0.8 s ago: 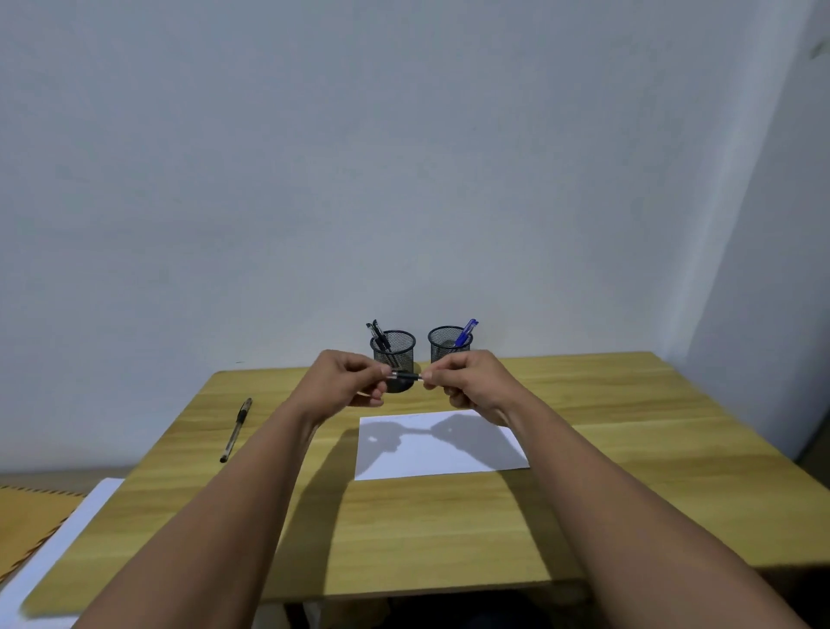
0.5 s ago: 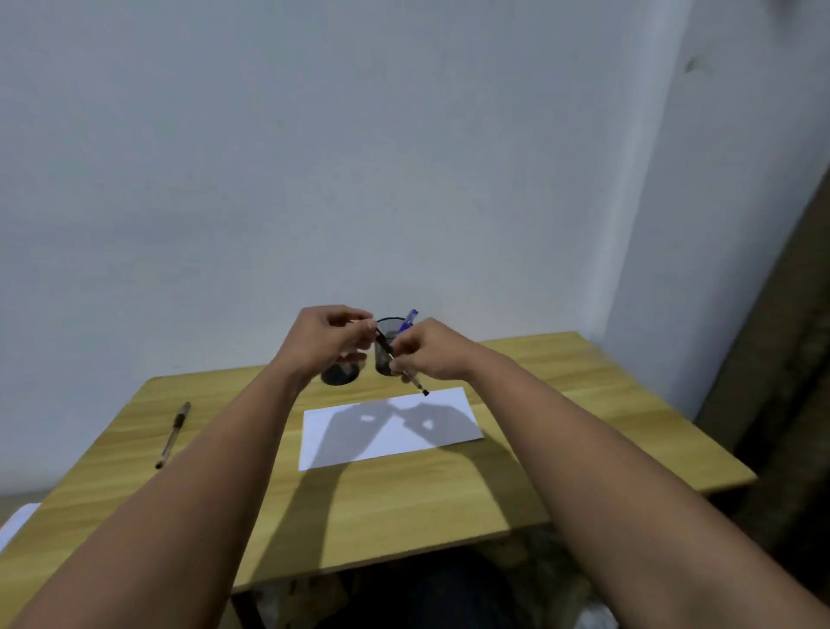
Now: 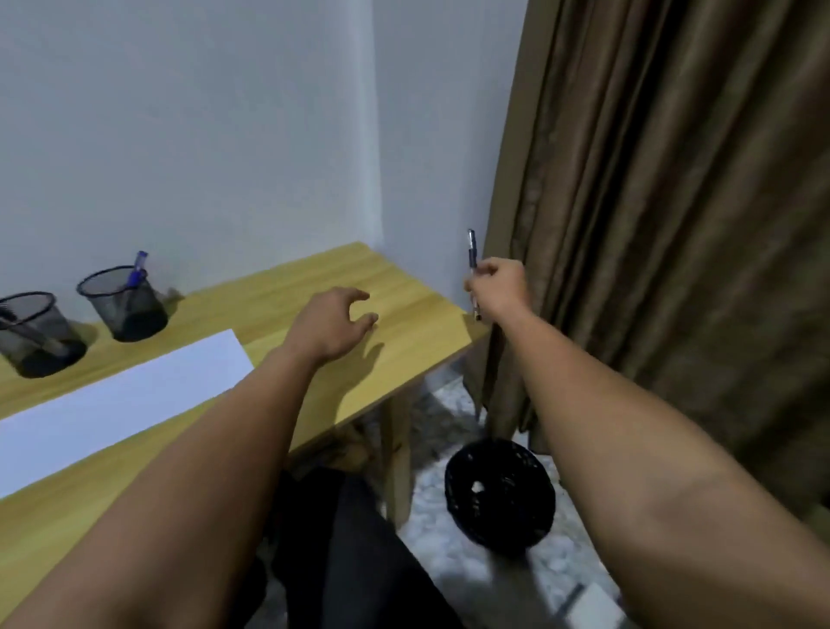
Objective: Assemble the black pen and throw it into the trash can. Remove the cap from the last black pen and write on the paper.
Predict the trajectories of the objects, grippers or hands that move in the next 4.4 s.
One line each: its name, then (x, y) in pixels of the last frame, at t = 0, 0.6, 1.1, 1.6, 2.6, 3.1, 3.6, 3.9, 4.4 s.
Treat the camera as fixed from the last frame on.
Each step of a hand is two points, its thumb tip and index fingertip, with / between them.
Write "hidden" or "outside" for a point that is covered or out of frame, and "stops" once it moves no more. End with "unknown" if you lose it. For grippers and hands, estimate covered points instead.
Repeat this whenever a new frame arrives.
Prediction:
black pen with clear barrel: (473, 274) (533, 461) hidden hidden hidden hidden hidden hidden hidden
black pen with clear barrel: outside outside outside outside outside outside outside (63, 307) (96, 345)
left hand: (376, 314)/(366, 296) (450, 321)/(443, 304) (441, 332)/(429, 319) (174, 338)/(170, 327) outside outside outside outside (35, 432)/(29, 411)
right hand: (471, 288)/(465, 284) (542, 452)/(552, 452) (535, 377)/(530, 380) (321, 313)/(320, 326) outside outside (81, 261)/(64, 274) (111, 301)/(119, 318) (119, 354)/(141, 372)

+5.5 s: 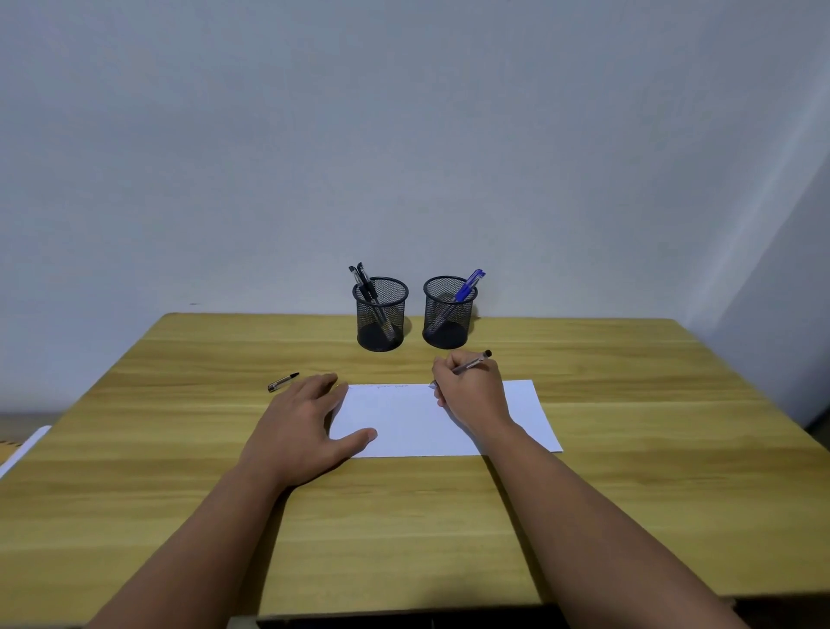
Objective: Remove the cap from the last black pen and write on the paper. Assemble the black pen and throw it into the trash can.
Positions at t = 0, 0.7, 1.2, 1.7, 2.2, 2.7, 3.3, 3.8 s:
black pen with clear barrel: (464, 367) (467, 366) (505, 336) (426, 333) (402, 366) (388, 381) (705, 344) outside
black pen cap: (283, 381) (283, 381) (283, 381) (292, 380) (331, 361) (352, 375) (640, 301) outside
left hand: (368, 432)/(348, 387) (367, 431)/(347, 386) (369, 431)/(347, 387) (287, 383)/(291, 380) (330, 368)/(335, 360) (350, 380)/(359, 376) (574, 364)/(566, 325) outside/(819, 448)
right hand: (439, 363)/(449, 389) (447, 364)/(462, 385) (470, 310)/(472, 339) (428, 338)/(427, 334) (399, 366)/(401, 361) (395, 379)/(396, 375) (653, 347)/(648, 347) outside

